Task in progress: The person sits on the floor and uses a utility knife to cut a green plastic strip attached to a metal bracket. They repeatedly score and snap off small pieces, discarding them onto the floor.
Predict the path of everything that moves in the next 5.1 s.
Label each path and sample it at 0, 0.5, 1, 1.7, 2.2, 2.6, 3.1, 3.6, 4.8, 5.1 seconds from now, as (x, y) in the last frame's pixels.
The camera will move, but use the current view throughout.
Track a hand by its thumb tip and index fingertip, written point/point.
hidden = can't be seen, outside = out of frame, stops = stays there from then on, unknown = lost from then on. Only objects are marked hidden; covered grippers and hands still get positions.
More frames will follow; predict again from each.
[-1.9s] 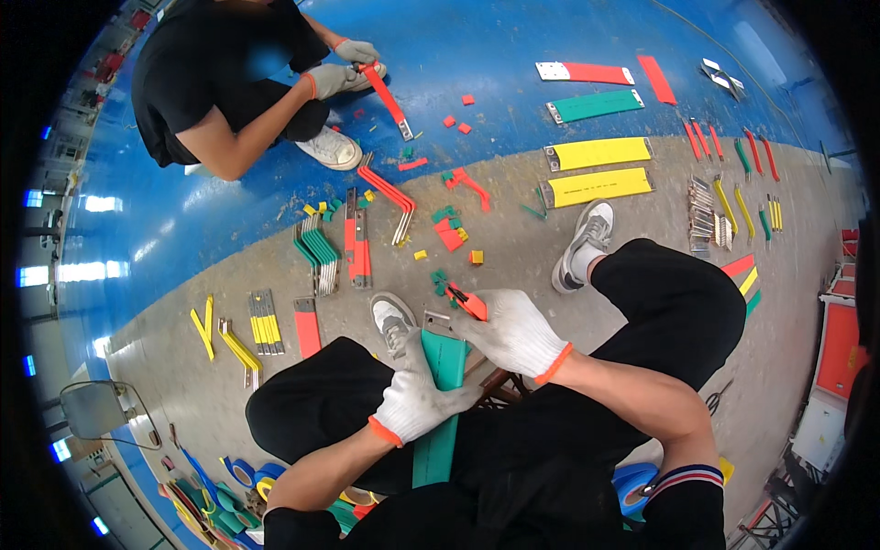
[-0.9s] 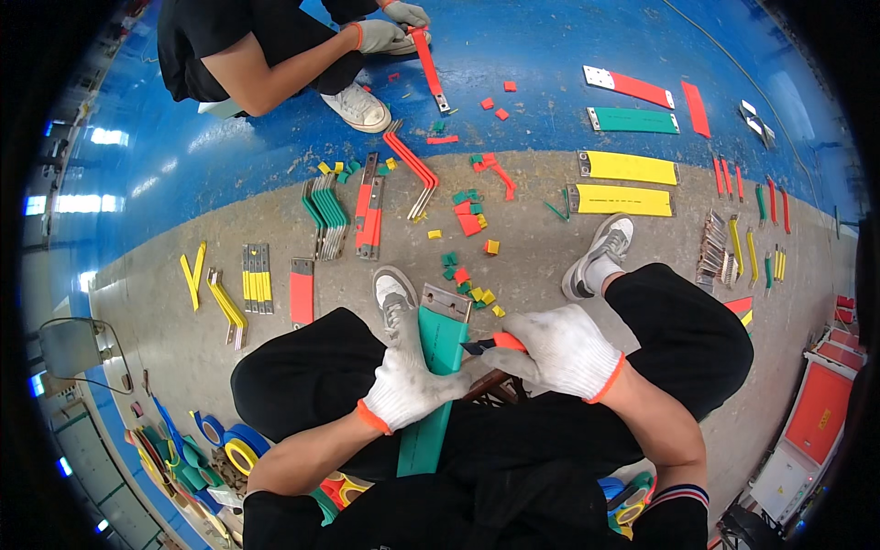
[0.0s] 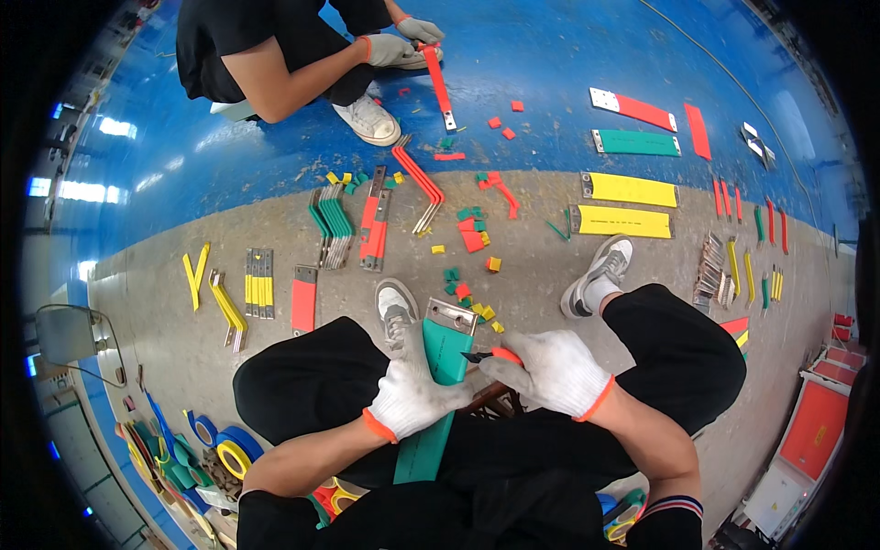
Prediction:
green-sleeved metal bracket: (433, 388) (433, 391) (428, 401) (418, 398) (424, 394) (429, 395) (431, 398) (434, 401) (440, 404) (438, 408)
orange and black utility knife: (505, 357) (497, 361) (495, 359) (498, 356) (494, 352) (499, 349) (502, 346) (513, 330) (502, 348) (499, 342)
left hand: (476, 388)/(417, 324) (464, 391)/(433, 330) (443, 413)/(466, 367) (403, 388)/(451, 353) (419, 383)/(454, 346) (428, 380)/(462, 349) (441, 377)/(464, 348) (450, 380)/(476, 360) (469, 360)/(483, 361) (468, 364)/(482, 368)
right hand: (487, 369)/(514, 356) (482, 376)/(507, 366) (484, 369)/(502, 359) (484, 371)/(507, 354) (478, 371)/(504, 345) (480, 369)/(511, 345) (489, 364)/(517, 341) (510, 336)/(539, 317) (479, 354)/(492, 326) (474, 348)/(488, 336)

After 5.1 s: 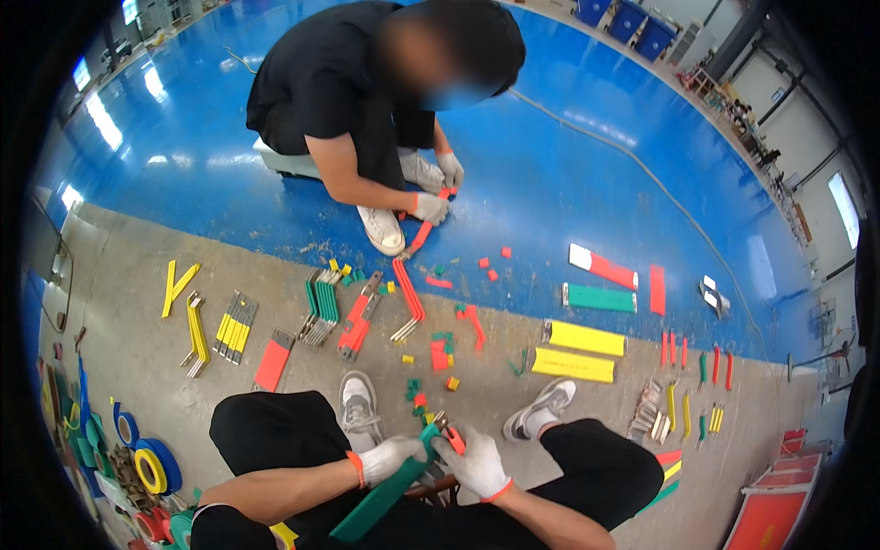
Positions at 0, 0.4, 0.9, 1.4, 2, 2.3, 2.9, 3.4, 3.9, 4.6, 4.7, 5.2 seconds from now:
orange and black utility knife: (455, 440) (467, 441) (466, 444) (469, 445) (470, 447) (473, 450) (466, 454) (465, 453) (461, 453) stops
left hand: (426, 453)/(435, 459) (409, 451)/(427, 449) (411, 451)/(430, 451) (414, 453)/(434, 450) (420, 446)/(423, 459) (426, 452)/(432, 461) (433, 456)/(434, 454) (433, 468)/(414, 428) (425, 477)/(413, 427) (422, 460)/(426, 461) (418, 461)/(420, 460) (412, 456)/(413, 456)
right hand: (434, 440)/(446, 434) (450, 450)/(472, 440) (451, 455)/(473, 440) (454, 457)/(476, 441) (454, 455)/(477, 448) (456, 461)/(469, 452) (450, 464)/(463, 457) (452, 463)/(457, 456) (449, 462)/(454, 457) (440, 464)/(454, 460) stops

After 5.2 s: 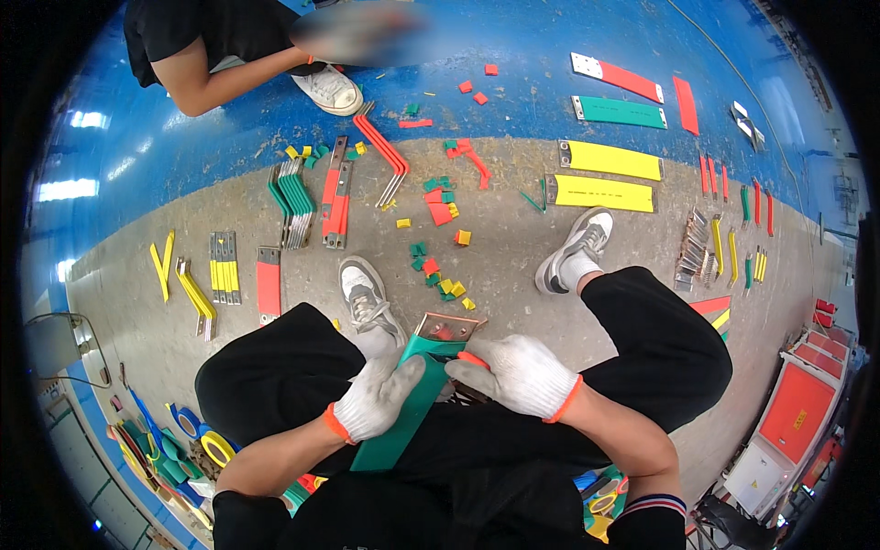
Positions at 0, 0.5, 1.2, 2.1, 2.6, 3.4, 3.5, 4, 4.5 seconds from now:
green-sleeved metal bracket: (407, 397) (405, 396) (410, 394) (401, 391) (408, 399) (405, 389) (400, 391) (424, 407) (446, 391)
orange and black utility knife: (472, 360) (475, 359) (487, 343) (473, 341) (477, 339) (503, 324) (497, 339) (500, 340) (540, 329)
green plastic offcut strip: hidden hidden hidden hidden hidden (473, 340) (463, 340) (467, 341) (492, 346)
left hand: (416, 366)/(420, 360) (414, 363)/(418, 363) (430, 359)/(437, 352) (430, 350)/(434, 346) (441, 357)/(450, 357) (427, 347)/(443, 339) (428, 356)/(447, 341) (460, 390)/(466, 339) (486, 384)/(436, 327)
right hand: (451, 373)/(478, 363) (456, 372)/(477, 362) (470, 364)/(503, 339) (452, 356)/(459, 325) (462, 357)/(470, 331) (485, 338)/(497, 317) (470, 344)/(484, 319) (463, 353)/(471, 357) (501, 339)/(514, 363)

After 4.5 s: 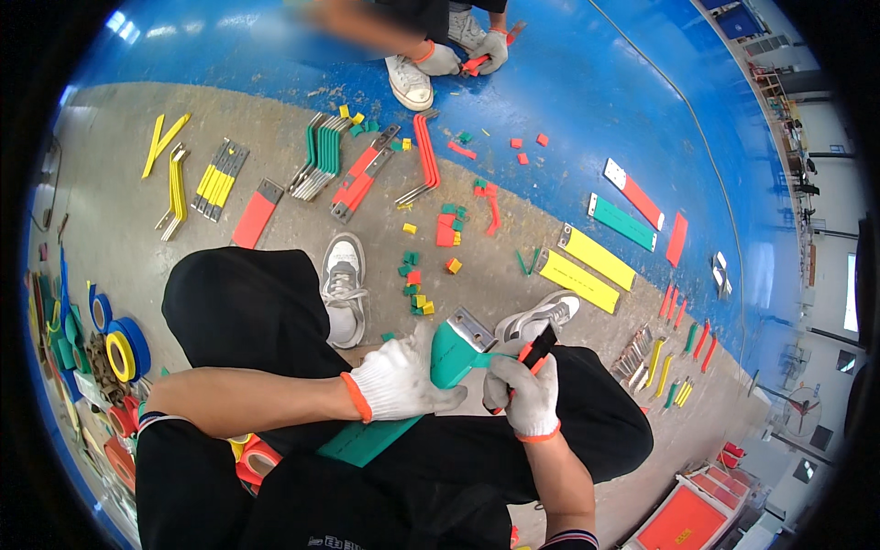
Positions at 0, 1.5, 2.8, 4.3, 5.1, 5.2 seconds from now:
green-sleeved metal bracket: (413, 389) (420, 426) (378, 393) (166, 530) (454, 234) (457, 243)
orange and black utility knife: (531, 359) (595, 288) (475, 329) (512, 353) (523, 306) (533, 300)
green plastic offcut strip: (484, 360) (630, 259) (475, 307) stops
left hand: (455, 394)/(423, 329) (452, 449)/(431, 382) (400, 376)/(440, 367) unknown
right hand: (494, 357)/(499, 380) (573, 276)/(570, 281) (458, 332)/(465, 335) (495, 349)/(475, 352) (513, 297)/(510, 303) (520, 288)/(522, 292)

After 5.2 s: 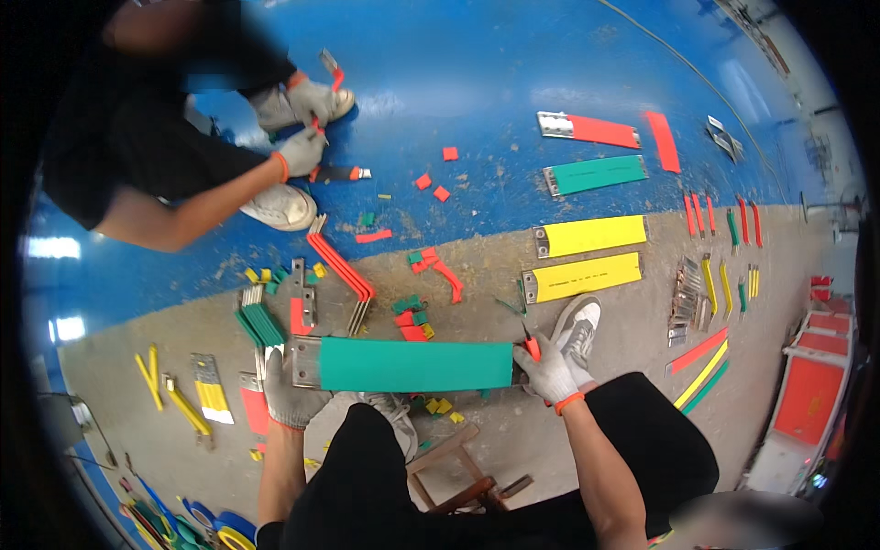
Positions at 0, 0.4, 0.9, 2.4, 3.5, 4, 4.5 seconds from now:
green-sleeved metal bracket: (410, 366) (416, 333) (408, 311) stops
orange and black utility knife: (533, 351) (509, 291) (495, 270) (423, 318) (428, 316) (421, 318) (418, 322)
left hand: (268, 350)/(322, 333) (326, 339)/(338, 352) (321, 315)/(331, 335) (371, 348)/(352, 306) stops
right hand: (512, 350)/(519, 346) (491, 294)/(504, 291) (484, 269)/(501, 272) (412, 309)/(421, 322) (416, 305)/(423, 309) (411, 310)/(423, 320) (411, 314)/(421, 324)

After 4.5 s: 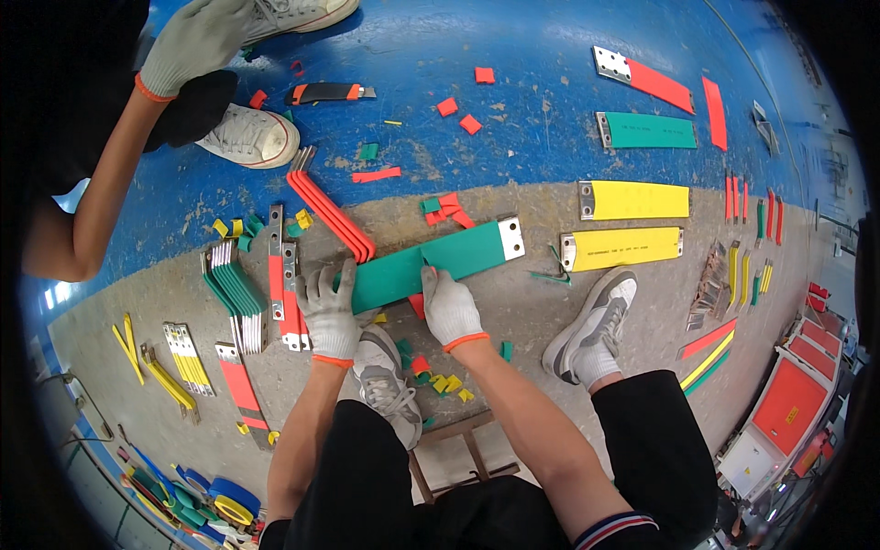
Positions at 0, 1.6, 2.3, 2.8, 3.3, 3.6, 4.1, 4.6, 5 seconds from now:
orange and black utility knife: (433, 282) (445, 309) (449, 314) (397, 290) (394, 293) (394, 292) (391, 292) (394, 295) (376, 285)
left hand: (374, 308)/(350, 259) (372, 309)/(351, 257) (374, 308)/(351, 258) (377, 313)/(361, 269) (377, 314)/(371, 268) (376, 313)/(369, 269) (377, 312)/(369, 268) (373, 308)/(369, 271) (372, 305)/(365, 274)
right hand: (425, 273)/(436, 283) (434, 307)/(445, 316) (441, 315)/(447, 318) (387, 292)/(397, 294) (384, 290)/(396, 297) (383, 288)/(394, 298) (381, 286)/(390, 298) (381, 284)/(387, 290) (369, 287)/(373, 293)

